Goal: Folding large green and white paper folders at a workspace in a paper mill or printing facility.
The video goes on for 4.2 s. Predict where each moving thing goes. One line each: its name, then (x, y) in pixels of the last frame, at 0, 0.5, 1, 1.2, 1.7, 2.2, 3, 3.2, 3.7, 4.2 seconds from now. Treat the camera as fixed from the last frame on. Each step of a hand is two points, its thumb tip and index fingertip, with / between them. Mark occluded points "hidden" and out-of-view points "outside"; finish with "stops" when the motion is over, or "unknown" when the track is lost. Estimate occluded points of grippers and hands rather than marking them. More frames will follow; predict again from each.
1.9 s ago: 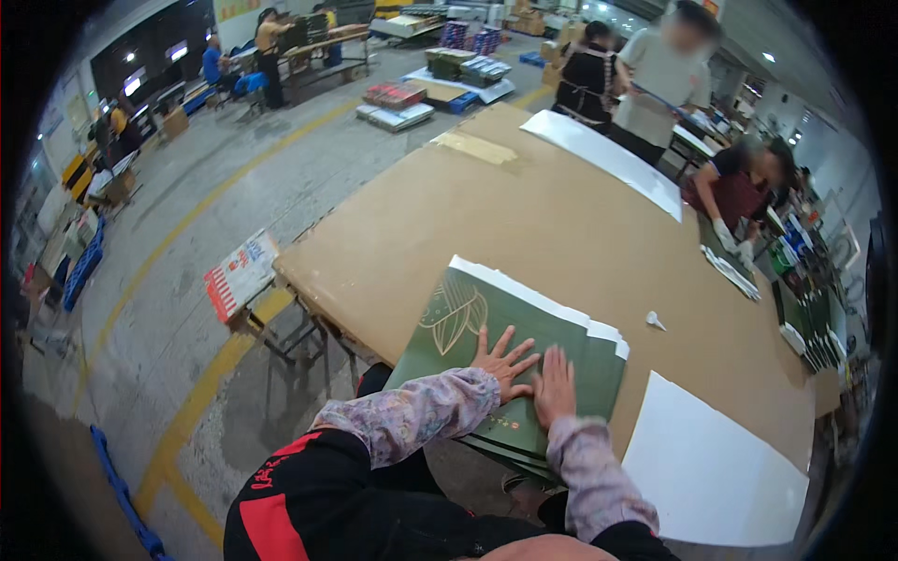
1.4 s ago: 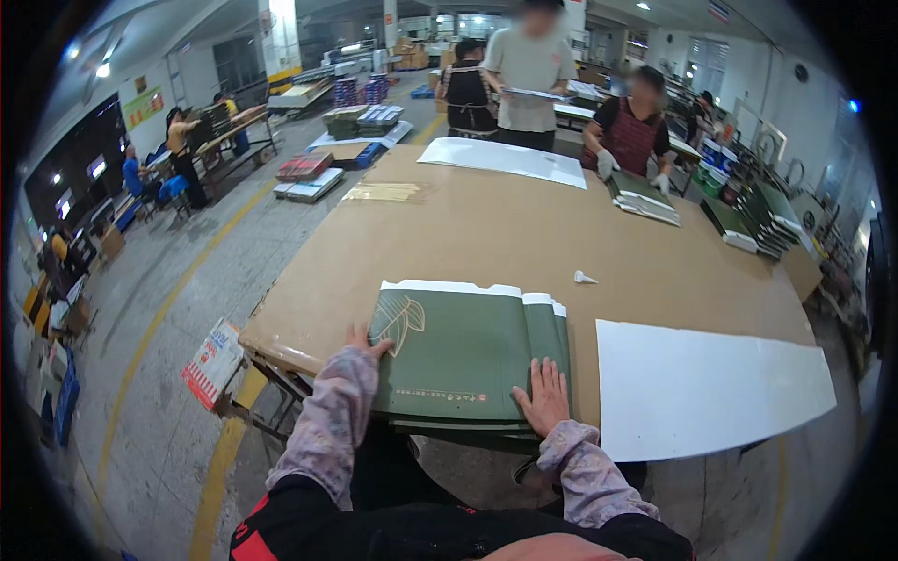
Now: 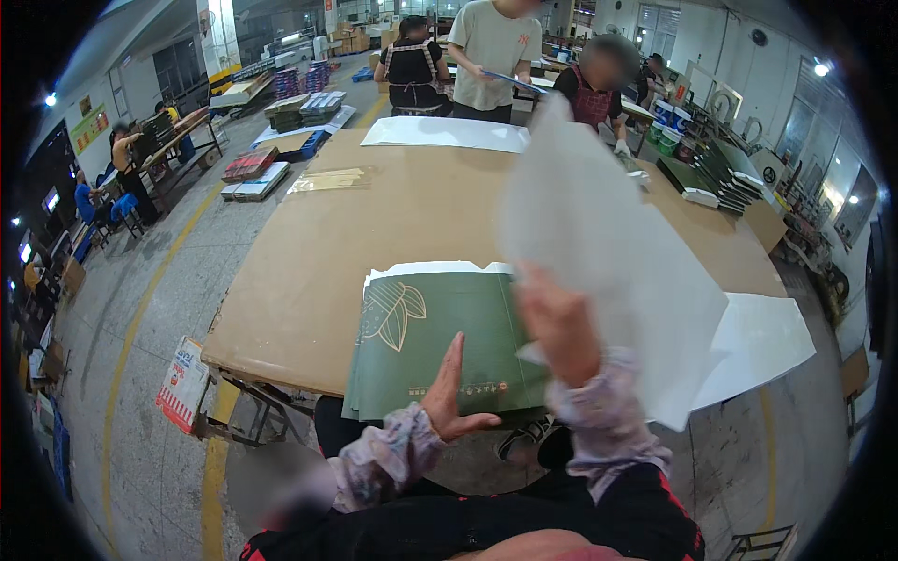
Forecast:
green and white paper folder: (610, 266) (423, 310) (442, 307) (442, 312) (438, 325) (440, 321) (464, 319) (473, 318) (451, 314) (422, 345)
left hand: (497, 416)/(466, 340) (316, 360)/(317, 346) (377, 394)/(363, 367) (371, 403)/(353, 380) (391, 407)/(395, 399) (411, 412)/(394, 406) (319, 395)/(281, 379) (299, 391)/(259, 390) (371, 385)/(362, 376) (397, 393)/(383, 379)
right hand: (524, 293)/(521, 262) (482, 409)/(469, 378) (499, 380)/(491, 369) (493, 390)/(483, 380) (492, 405)/(489, 398) (478, 402)/(497, 399) (449, 399)/(450, 363) stops

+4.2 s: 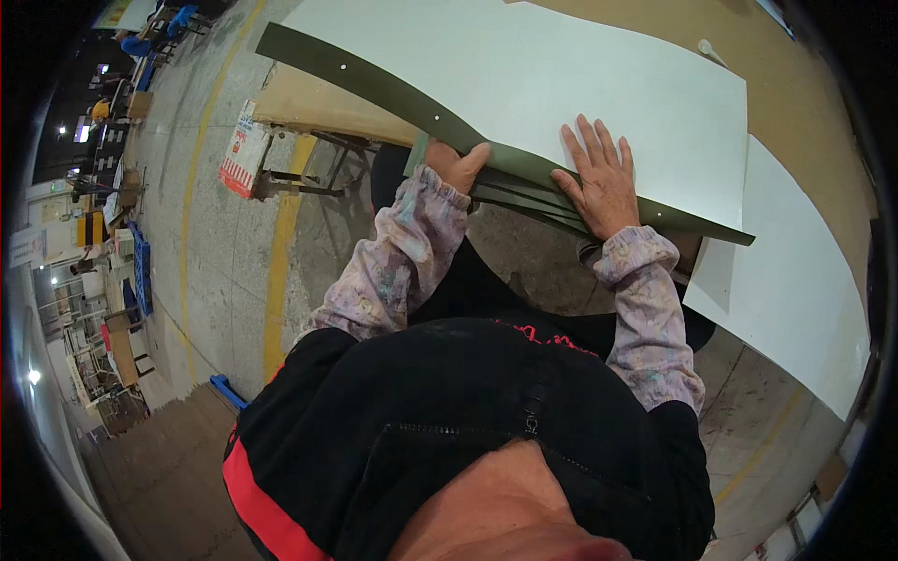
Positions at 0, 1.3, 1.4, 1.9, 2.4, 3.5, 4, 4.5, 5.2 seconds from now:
green and white paper folder: (533, 98) (642, 105) (644, 108) (645, 111) (577, 87) (548, 94) (544, 94) (531, 82) (517, 77)
left hand: (488, 151)/(475, 130) (569, 140)/(540, 82) (585, 108)/(550, 58) (595, 125)/(594, 79) unknown
right hand: (556, 172)/(571, 128) (602, 169)/(587, 159) (603, 170)/(584, 161) (608, 171)/(586, 160) (598, 160)/(580, 153) (709, 212)/(699, 197) (681, 198)/(695, 172) (643, 194)/(658, 136) (641, 204)/(636, 143)

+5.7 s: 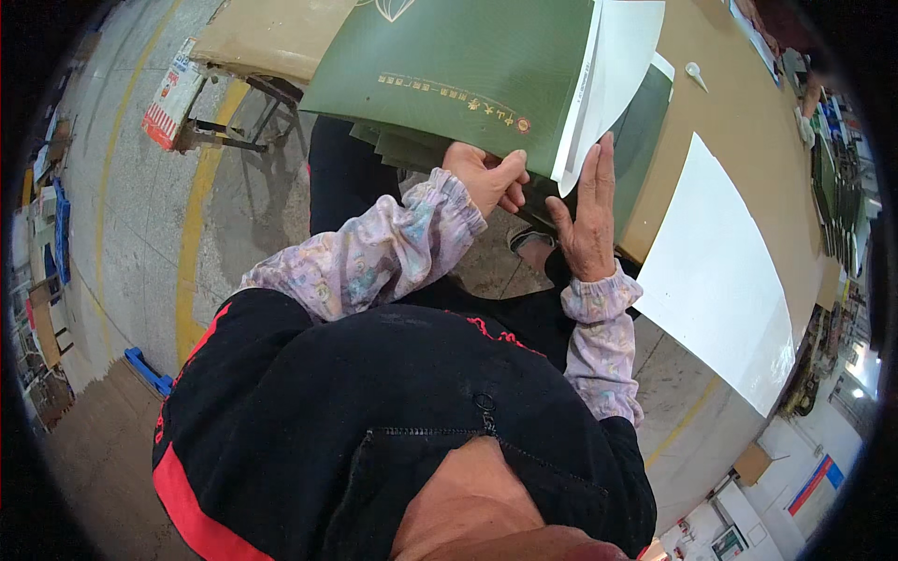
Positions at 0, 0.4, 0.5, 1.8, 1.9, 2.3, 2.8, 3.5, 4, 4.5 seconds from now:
green and white paper folder: (477, 67) (472, 70) (471, 72) (465, 88) (462, 87) (462, 87) (461, 90) (462, 96) (464, 95) (457, 91)
left hand: (526, 154)/(524, 172) (537, 164)/(533, 173) (536, 166)/(531, 175) (534, 179)/(524, 203) (533, 179)/(523, 204) (537, 182)/(525, 208) (537, 184)/(526, 213) (512, 149)/(506, 93) (508, 158)/(504, 101) (504, 167)/(501, 104)
right hand: (553, 194)/(596, 143) (546, 192)/(571, 140) (546, 193)/(569, 141) (543, 194)/(558, 144) (541, 193)/(557, 143) (555, 157)/(569, 116) (566, 128)/(578, 93) unknown

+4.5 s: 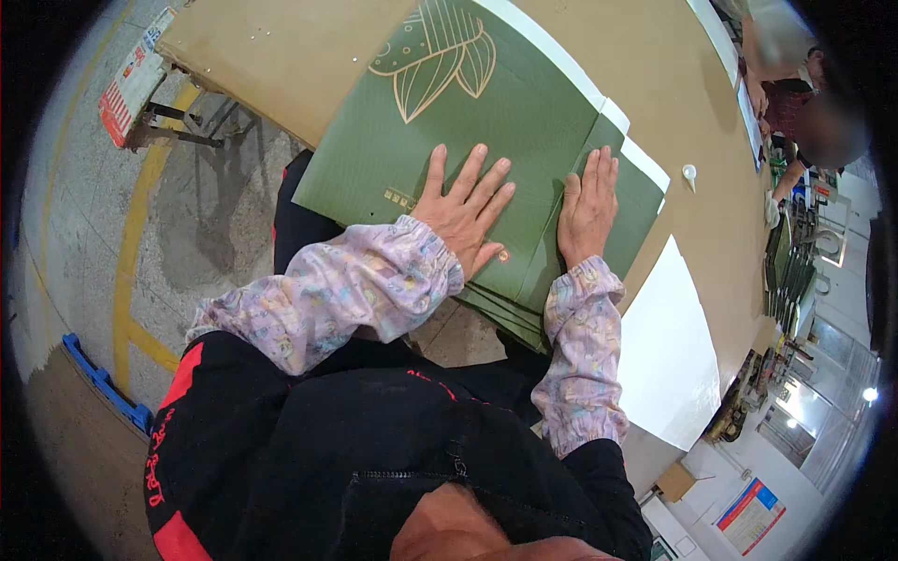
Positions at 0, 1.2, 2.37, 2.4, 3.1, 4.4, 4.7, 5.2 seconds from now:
green and white paper folder: (466, 154) (514, 152) hidden hidden hidden (593, 399) (593, 399) hidden
green and white paper folder: (671, 348) (680, 377) (542, 259) (535, 254) (548, 229) (645, 275) (616, 257) (574, 235)
left hand: (502, 248)/(511, 185) (409, 123)/(384, 54) (310, 152)/(310, 122) (304, 153)/(302, 119) (452, 221)/(440, 183) (494, 253)/(541, 230) (571, 221)/(575, 149) (527, 318)/(563, 240)
right hand: (578, 177)/(599, 150) (580, 345)/(626, 336) (498, 342)/(512, 315) (505, 343)/(514, 319) (531, 279)/(550, 262) (562, 306)/(555, 273) (564, 293)/(551, 266) (544, 298)/(528, 272)

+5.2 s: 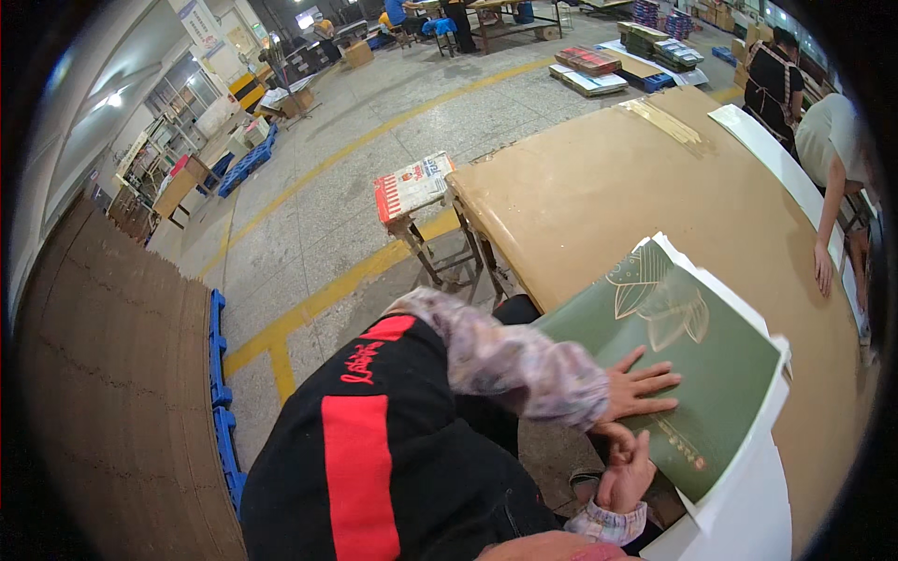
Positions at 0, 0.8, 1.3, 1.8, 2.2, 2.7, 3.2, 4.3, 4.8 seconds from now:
green and white paper folder: (671, 365) (633, 321) (623, 326) (619, 323) (608, 314) (605, 312) (597, 316) (591, 330) (591, 330)
left hand: (629, 448)/(671, 397) (583, 447)/(634, 410) (601, 465)/(651, 431) (601, 458)/(652, 427) (612, 424)/(613, 436) (626, 377)/(624, 387) (609, 384)/(601, 398) (612, 404)/(602, 416) (610, 406)/(599, 420)
right hand: (647, 436)/(641, 419) (641, 422)/(641, 404) (682, 474)/(682, 460) (662, 432)/(691, 410) (651, 434)/(673, 387) (640, 426)/(661, 387) (615, 422)/(652, 387) (619, 424)/(645, 386) (617, 425)/(642, 387)

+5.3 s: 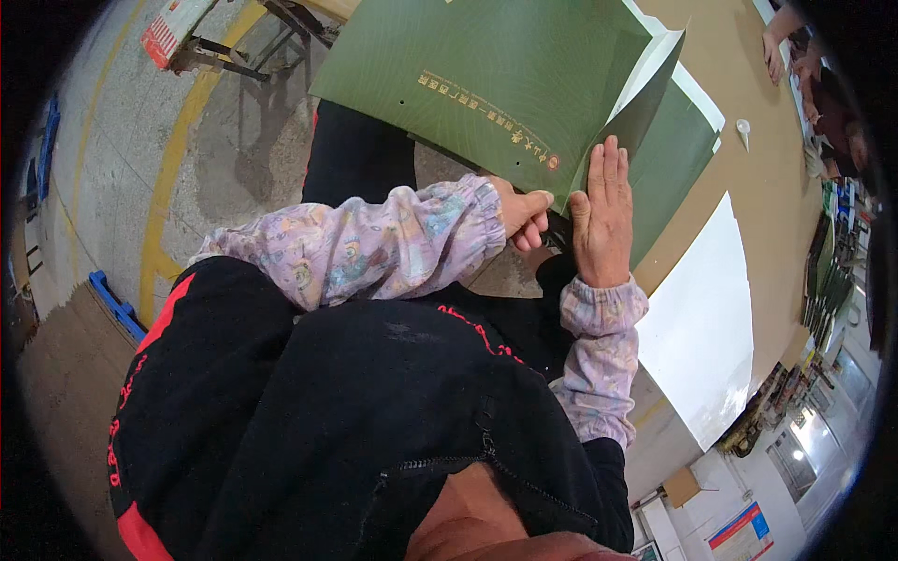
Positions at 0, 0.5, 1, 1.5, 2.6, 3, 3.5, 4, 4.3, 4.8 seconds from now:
green and white paper folder: (498, 81) (502, 81) (489, 64) (474, 90) (457, 91) (478, 86) (473, 98) (500, 95) (565, 121) (588, 142)
left hand: (554, 198)/(539, 228) (558, 202)/(543, 232) (589, 190)/(593, 158) (532, 125)/(537, 53) (528, 160)/(534, 68) (525, 114)/(547, 37) unknown
right hand: (576, 193)/(604, 148) (598, 152)/(621, 115) (599, 152)/(628, 113) (603, 137)/(631, 98) (601, 141)/(637, 106) (593, 143)/(637, 108) (597, 118)/(638, 84) (575, 117)/(630, 81) (610, 264)/(664, 240) (605, 337)/(644, 340)

